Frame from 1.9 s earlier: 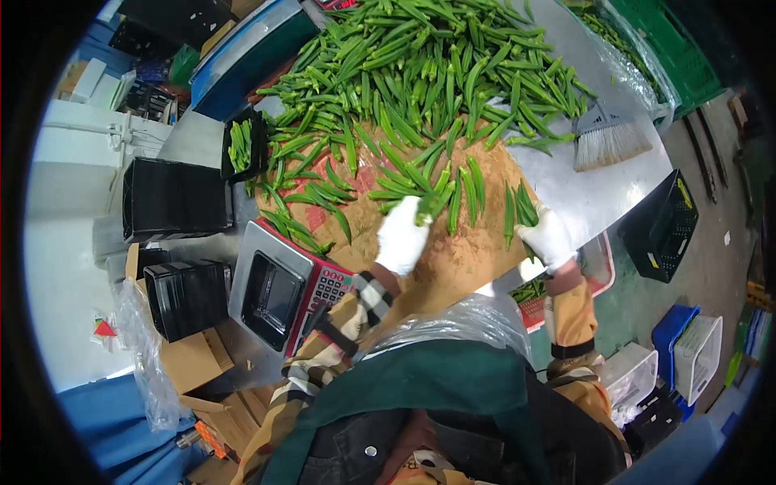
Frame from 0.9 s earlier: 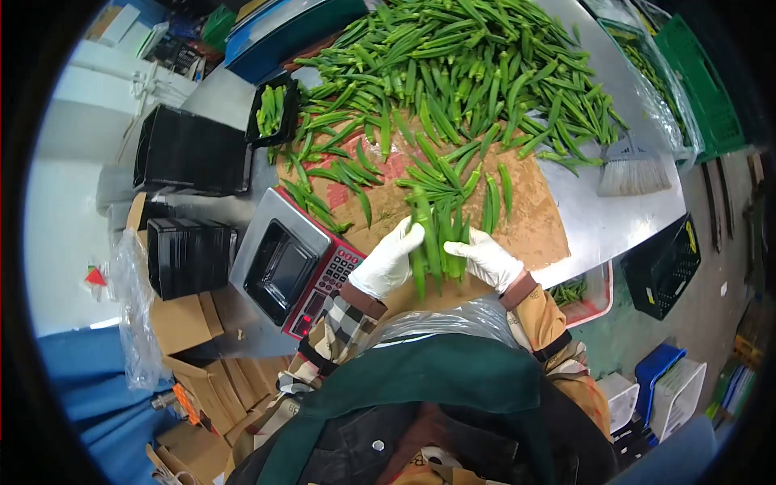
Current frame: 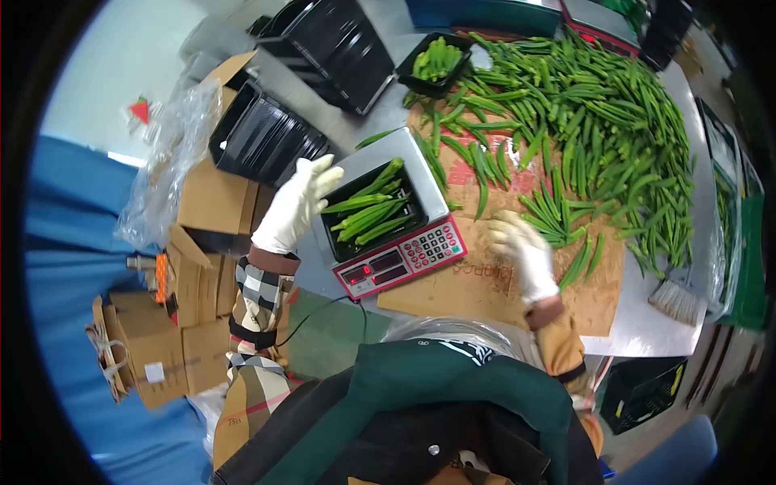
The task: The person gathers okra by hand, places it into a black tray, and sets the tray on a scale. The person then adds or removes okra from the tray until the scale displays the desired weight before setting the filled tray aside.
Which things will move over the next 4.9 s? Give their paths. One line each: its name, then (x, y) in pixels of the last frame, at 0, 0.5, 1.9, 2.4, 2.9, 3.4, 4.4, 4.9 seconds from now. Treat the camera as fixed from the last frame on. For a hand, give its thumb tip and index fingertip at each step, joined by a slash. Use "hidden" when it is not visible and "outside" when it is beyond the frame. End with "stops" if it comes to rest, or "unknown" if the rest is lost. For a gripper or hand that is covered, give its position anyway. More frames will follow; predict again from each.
black plastic tray: (371, 212) (371, 212) (408, 217) (429, 117) (438, 50) (438, 50) (438, 50) hidden
bunch of okra: (369, 207) (369, 207) (409, 218) (430, 119) (434, 46) (434, 46) (434, 46) hidden
left hand: (302, 158)/(332, 162) (313, 212)/(310, 202) (317, 204)/(324, 194) (388, 134)/(395, 135) (374, 69)/(362, 66) (231, 126)/(235, 132) (542, 234)/(549, 211) (541, 217)/(550, 208)
right hand: (515, 230)/(507, 216) (590, 274)/(599, 271) (490, 294)/(490, 284) (490, 282)/(489, 288) (490, 283)/(490, 289) (530, 254)/(535, 241) (567, 269)/(592, 257) (570, 231)/(582, 230)

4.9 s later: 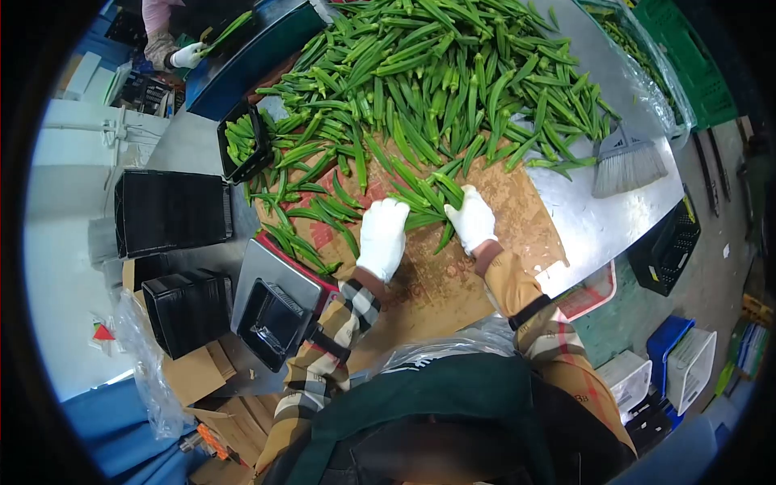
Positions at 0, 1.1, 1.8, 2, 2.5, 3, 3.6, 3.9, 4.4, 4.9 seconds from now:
bunch of okra: (428, 200) (407, 207) (453, 165) (455, 166) (435, 243) (312, 304) (269, 318) (269, 318) (269, 318) (279, 318)
single okra pod: hidden hidden hidden hidden hidden hidden (334, 324) (390, 305) (289, 331) (400, 264)
left hand: (401, 227)/(403, 213) (396, 206)/(392, 194) (446, 174)/(434, 160) (449, 181)/(436, 165) (410, 243)/(421, 227) (263, 329)/(271, 299) (194, 347)/(201, 325) (203, 367)/(211, 352) (243, 346)/(232, 332) (260, 352)/(259, 344)
right hand: (449, 207)/(463, 194) (492, 151)/(494, 147) (470, 153)/(488, 142) (471, 151)/(485, 142) (448, 243)/(437, 231) (300, 309)/(298, 297) (315, 302)/(313, 297) (372, 290)/(368, 284) (292, 331)/(267, 319) (392, 274)/(386, 259)

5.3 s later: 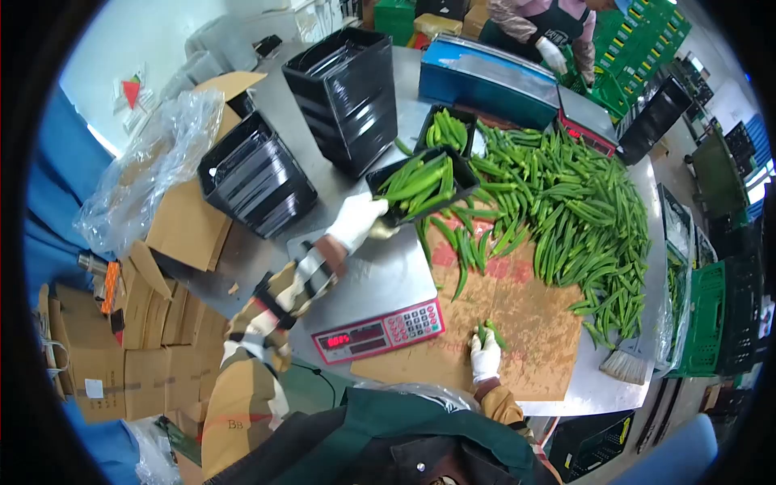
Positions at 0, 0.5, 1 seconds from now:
black plastic tray: (422, 186) (452, 129) (452, 129)
bunch of okra: (420, 183) (453, 125) (453, 125)
left hand: (385, 207)/(389, 204) (429, 144)/(427, 142) (233, 162)/(231, 159)

